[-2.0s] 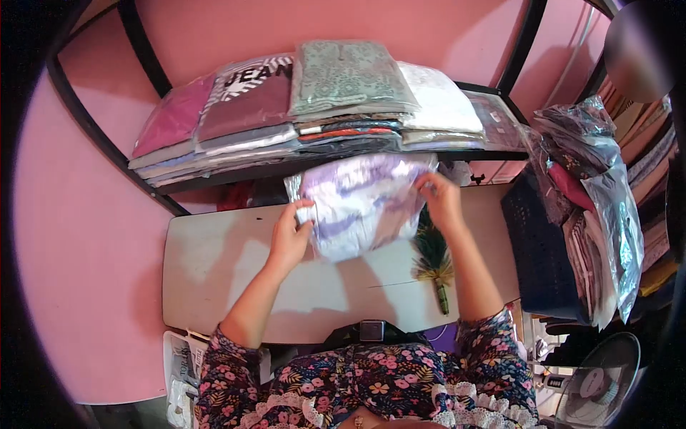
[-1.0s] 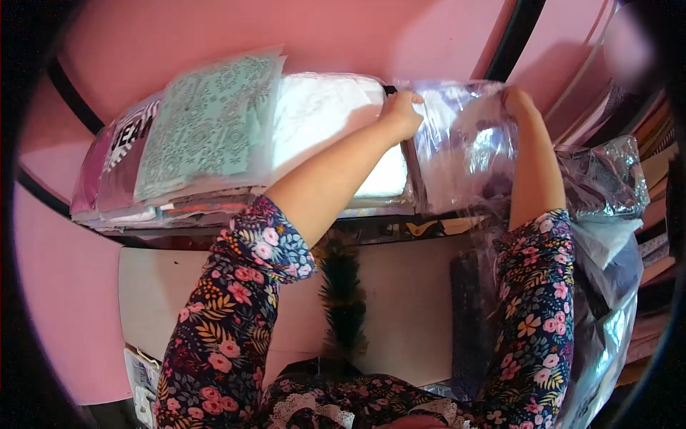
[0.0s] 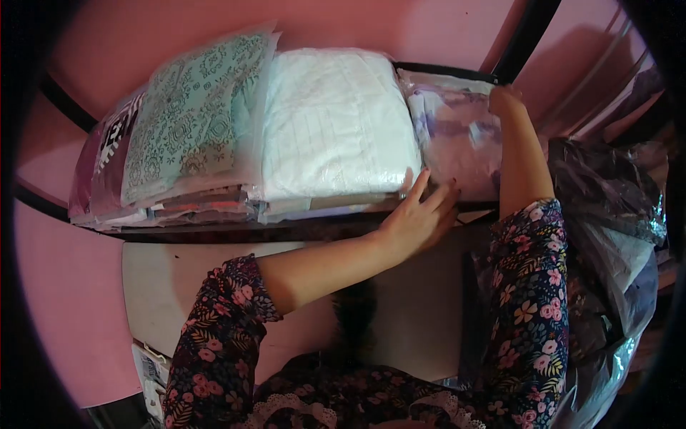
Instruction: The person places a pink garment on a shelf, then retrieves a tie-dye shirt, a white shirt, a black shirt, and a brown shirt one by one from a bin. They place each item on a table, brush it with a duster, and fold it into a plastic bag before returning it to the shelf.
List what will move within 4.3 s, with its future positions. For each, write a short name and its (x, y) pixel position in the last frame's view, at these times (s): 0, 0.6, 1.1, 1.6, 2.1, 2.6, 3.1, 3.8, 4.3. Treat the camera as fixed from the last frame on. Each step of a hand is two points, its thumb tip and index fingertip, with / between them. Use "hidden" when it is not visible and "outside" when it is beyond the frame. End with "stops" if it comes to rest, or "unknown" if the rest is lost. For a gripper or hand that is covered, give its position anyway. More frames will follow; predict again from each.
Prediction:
purple tie-dye shirt in plastic bag: (458, 139) (429, 133) stops
dark garment in plastic bag: (603, 188) (603, 188) (603, 188) (489, 171) (486, 150) (501, 107) hidden (547, 301) hidden
left hand: (439, 222)/(448, 203) (356, 304)/(370, 295) (282, 314)/(285, 303) (235, 334)/(231, 324) (222, 353)/(216, 343) (226, 354)/(219, 345) (215, 329)/(213, 320) (188, 354)/(182, 347) (178, 394)/(171, 391)
right hand: (492, 107)/(497, 94) (500, 101)/(499, 89) (504, 122)/(512, 101) (482, 173)/(493, 138) (509, 121)/(512, 117) (551, 85)/(551, 87) unknown

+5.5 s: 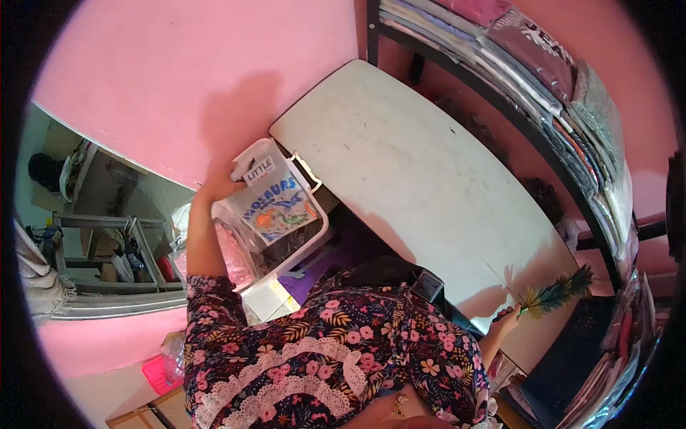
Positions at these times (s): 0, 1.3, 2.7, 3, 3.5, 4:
green feather duster: (552, 295) (518, 269) (493, 214) (455, 197) (441, 188) (433, 189)
dinosaur print shirt in plastic bag: (270, 204) (478, 212) (461, 202) stops
left hand: (243, 187)/(243, 172) (460, 220)/(462, 187) (403, 178)/(407, 181) (356, 189)/(365, 189) (401, 207)/(417, 193) (389, 209)/(402, 198)
right hand: (519, 303)/(514, 305) (483, 303)/(482, 304) (472, 261)/(483, 254) (439, 252)/(450, 241) stops

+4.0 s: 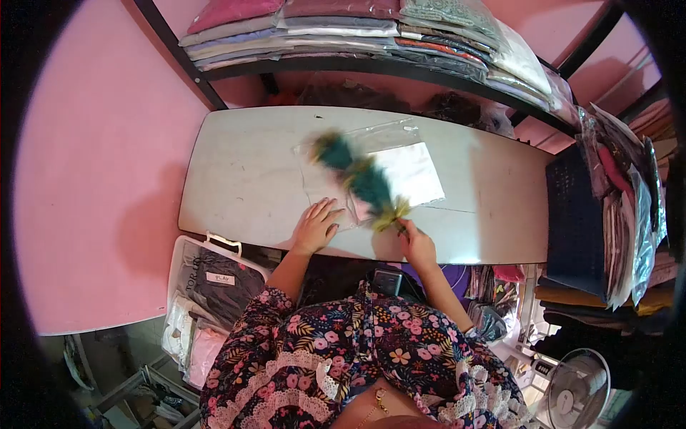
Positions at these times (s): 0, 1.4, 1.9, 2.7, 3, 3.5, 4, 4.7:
green feather duster: (362, 182) (376, 195) (358, 189) (360, 184) (432, 174) (382, 174) (355, 187) (469, 165)
left hand: (336, 227)/(340, 210) (337, 226)/(343, 210) (336, 227)/(340, 211) (338, 227)/(343, 211) (337, 227)/(343, 211) (322, 219)/(325, 208) (343, 219)/(343, 195) (347, 205)/(347, 192)
right hand: (402, 235)/(403, 220) (425, 248)/(425, 233) (410, 238)/(409, 223) (408, 239)/(405, 224) (441, 235)/(444, 222) (424, 224)/(423, 209) (411, 225)/(406, 210) (479, 218)/(484, 206)

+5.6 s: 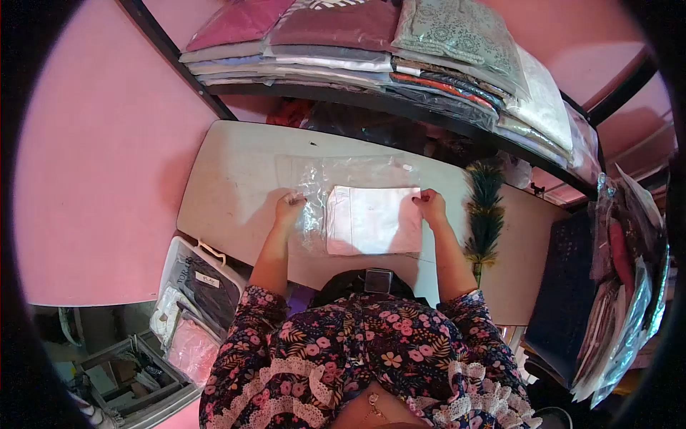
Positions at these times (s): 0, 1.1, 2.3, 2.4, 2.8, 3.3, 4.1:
green feather duster: (485, 217) (476, 210) (362, 223) (402, 207) (370, 208) (408, 195) (431, 232)
dinosaur print shirt in plastic bag: (370, 219) (396, 213) stops
left hand: (305, 200)/(302, 195) (317, 247)/(317, 231) (323, 255)/(324, 231) (323, 255)/(327, 233) stops
right hand: (413, 200)/(421, 196) (460, 267)/(469, 260) (405, 281)/(404, 268) (421, 271)/(425, 258) (410, 267)/(413, 252) (428, 258)/(434, 248) (441, 297)/(448, 287)

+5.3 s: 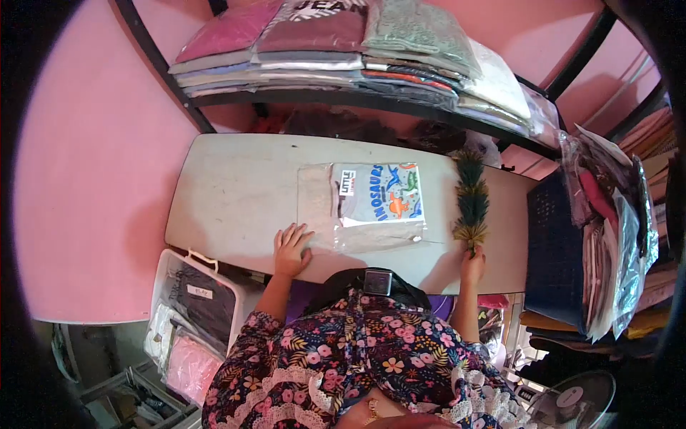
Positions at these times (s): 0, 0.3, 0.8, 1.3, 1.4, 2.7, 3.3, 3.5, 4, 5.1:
dinosaur print shirt in plastic bag: (377, 194) (377, 194) (373, 205) (374, 215) (373, 216) (352, 199) (357, 197) (358, 197) (363, 187) (374, 227)
left hand: (307, 251)/(311, 234) (307, 251)/(311, 234) (296, 257)/(290, 246) (315, 241)/(316, 242) (315, 238)/(317, 238) (307, 232)/(306, 218) (321, 252)/(322, 228) (317, 248)/(321, 228) (301, 181)/(300, 179) (323, 208)/(327, 196)
right hand: (467, 253)/(477, 244) (435, 232)/(435, 220) (398, 240)/(396, 228) (351, 167)/(354, 163) (350, 168)/(353, 164) (392, 227)/(398, 218) (388, 237)/(384, 224) (390, 236)/(385, 225) (406, 184)/(405, 180) (398, 209)/(398, 203)

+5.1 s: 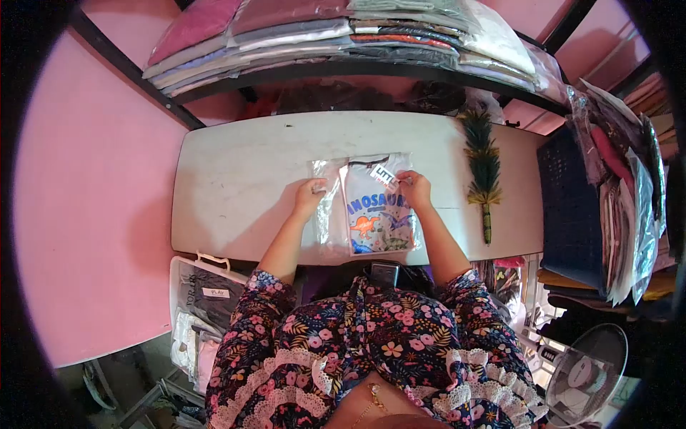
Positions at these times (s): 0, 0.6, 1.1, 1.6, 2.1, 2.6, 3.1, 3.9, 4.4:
dinosaur print shirt in plastic bag: (376, 206) (470, 135) (560, 32) (528, 77) (530, 77) (542, 73) (549, 68) (532, 72) (532, 72)
left hand: (323, 193)/(325, 180) (383, 134)/(386, 112) (524, 3)/outside (432, 155)/(436, 126) (370, 211)/(367, 186) (369, 213)/(371, 193) (321, 239)/(302, 221) (323, 233)/(300, 220) (271, 260)/(265, 246)
right hand: (400, 184)/(400, 177) (495, 124)/(491, 111) (572, 23)/(566, 15) (540, 63)/(537, 61) (542, 65)/(542, 59) (510, 61)/(506, 51) (521, 63)/(518, 59) (507, 129)/(510, 121) (428, 199)/(426, 188)

